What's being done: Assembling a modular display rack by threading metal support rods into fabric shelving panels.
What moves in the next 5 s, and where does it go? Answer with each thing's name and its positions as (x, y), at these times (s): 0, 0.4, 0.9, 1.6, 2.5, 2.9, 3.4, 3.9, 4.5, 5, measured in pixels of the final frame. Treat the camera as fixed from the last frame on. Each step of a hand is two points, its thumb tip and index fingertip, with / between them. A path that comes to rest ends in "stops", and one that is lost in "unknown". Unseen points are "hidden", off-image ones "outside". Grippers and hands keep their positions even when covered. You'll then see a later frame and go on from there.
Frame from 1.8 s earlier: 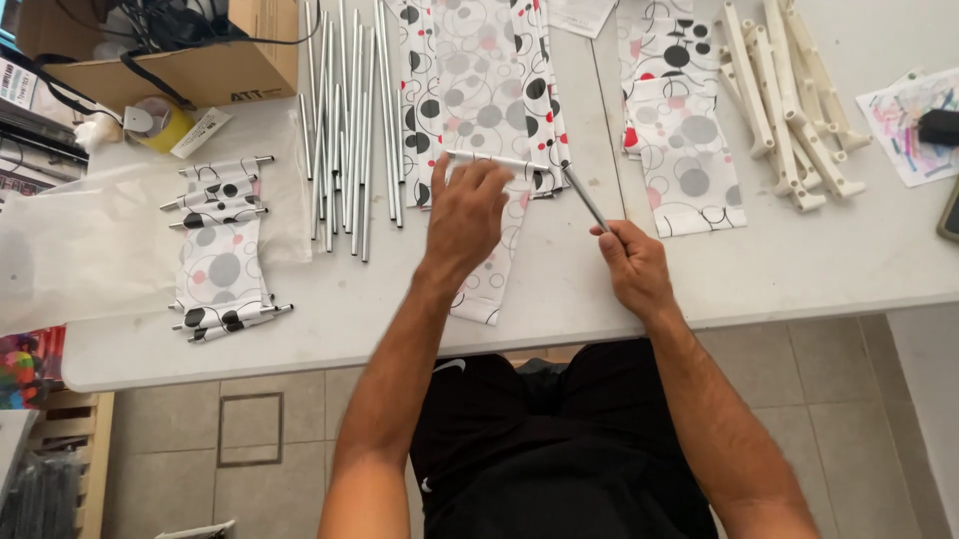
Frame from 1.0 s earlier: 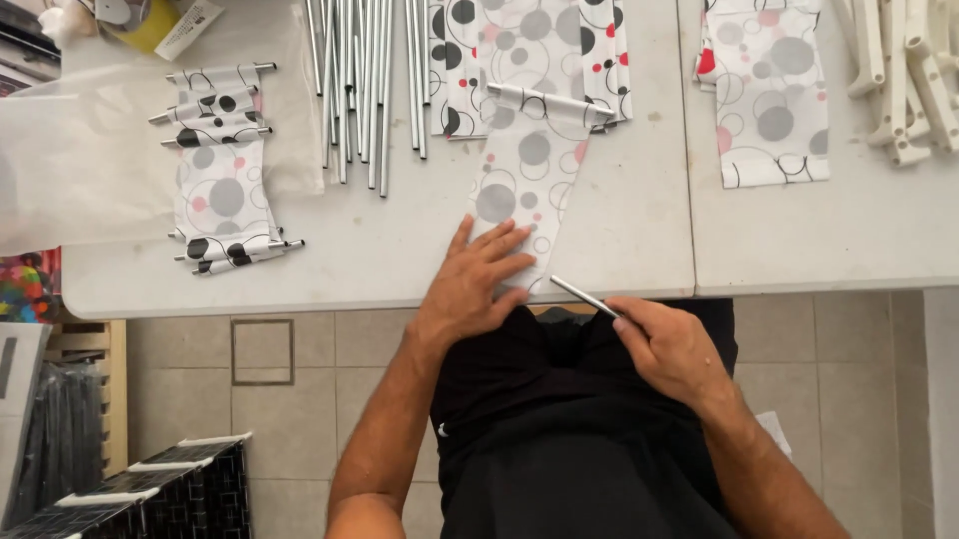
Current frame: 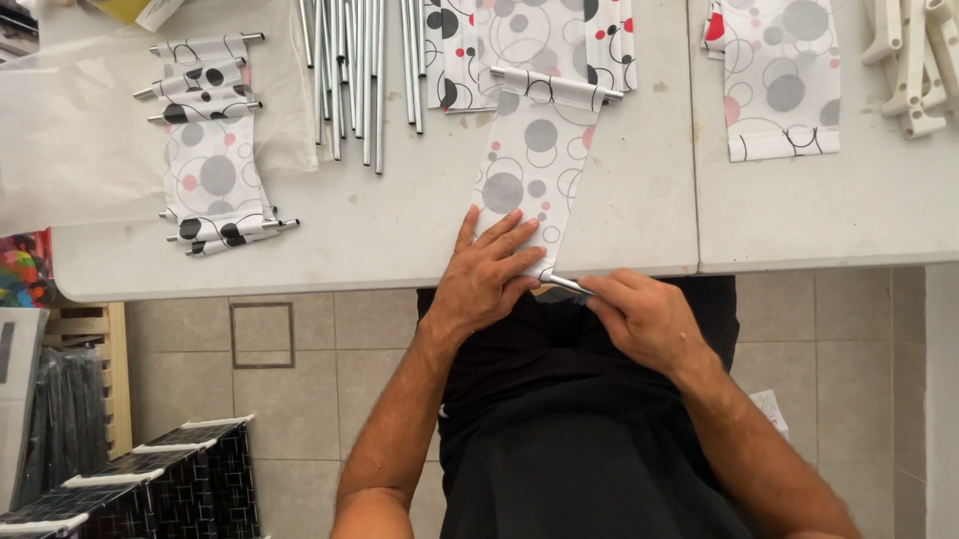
circle-patterned fabric panel with rod: (532, 171) (542, 163) (547, 205) (429, 209) (209, 149) (212, 164) stops
single metal rod: (569, 284) (509, 253) (484, 253) (360, 252) (232, 220) (233, 232) stops
circle-patterned fabric panel: (782, 84) (782, 84) (782, 84) (782, 84) (782, 84) (782, 84) (768, 66) (785, 68) (649, 231) (599, 234)
left hand: (544, 281)/(544, 253) (546, 270)/(549, 256) (505, 278)/(510, 289) (388, 266)/(393, 280) (300, 227)/(295, 204) (549, 217)/(553, 194) (566, 224)/(570, 207) (565, 225)/(567, 208) (544, 256)/(522, 165) (539, 253)/(567, 206)
right hand: (589, 299)/(581, 283) (530, 273)/(535, 264) (600, 173)/(636, 136) (494, 156)/(504, 142) (595, 172)/(597, 159) (660, 169)/(673, 162) (745, 137)/(834, 108) (771, 139)/(843, 109) (656, 216)/(678, 184) (627, 201)/(642, 174)

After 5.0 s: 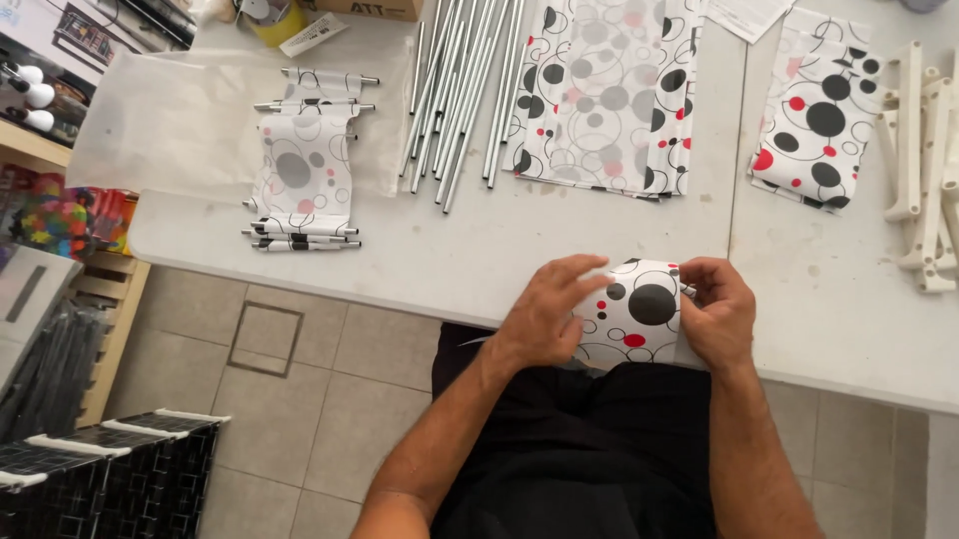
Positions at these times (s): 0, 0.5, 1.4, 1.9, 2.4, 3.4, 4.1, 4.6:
circle-patterned fabric panel: (632, 311) (654, 316) (609, 241) (607, 244) (606, 246) (606, 246) (610, 237) (595, 273)
pair of metal rods: hidden hidden hidden hidden (469, 129) (511, 103) (733, 295) (743, 281)
left hand: (578, 314)/(615, 277) (597, 311)/(639, 285) (483, 189)/(480, 158) (497, 123)/(475, 104) (473, 118)/(471, 108) (518, 117)/(499, 129) (673, 317)/(668, 302) (614, 324)/(607, 288)
right hand: (663, 288)/(681, 267) (680, 282)/(696, 264) (679, 277)/(714, 243) (678, 276)/(704, 247) (677, 277)/(699, 251) (674, 275)/(695, 253) (709, 288)/(684, 287) (740, 272)/(711, 271)

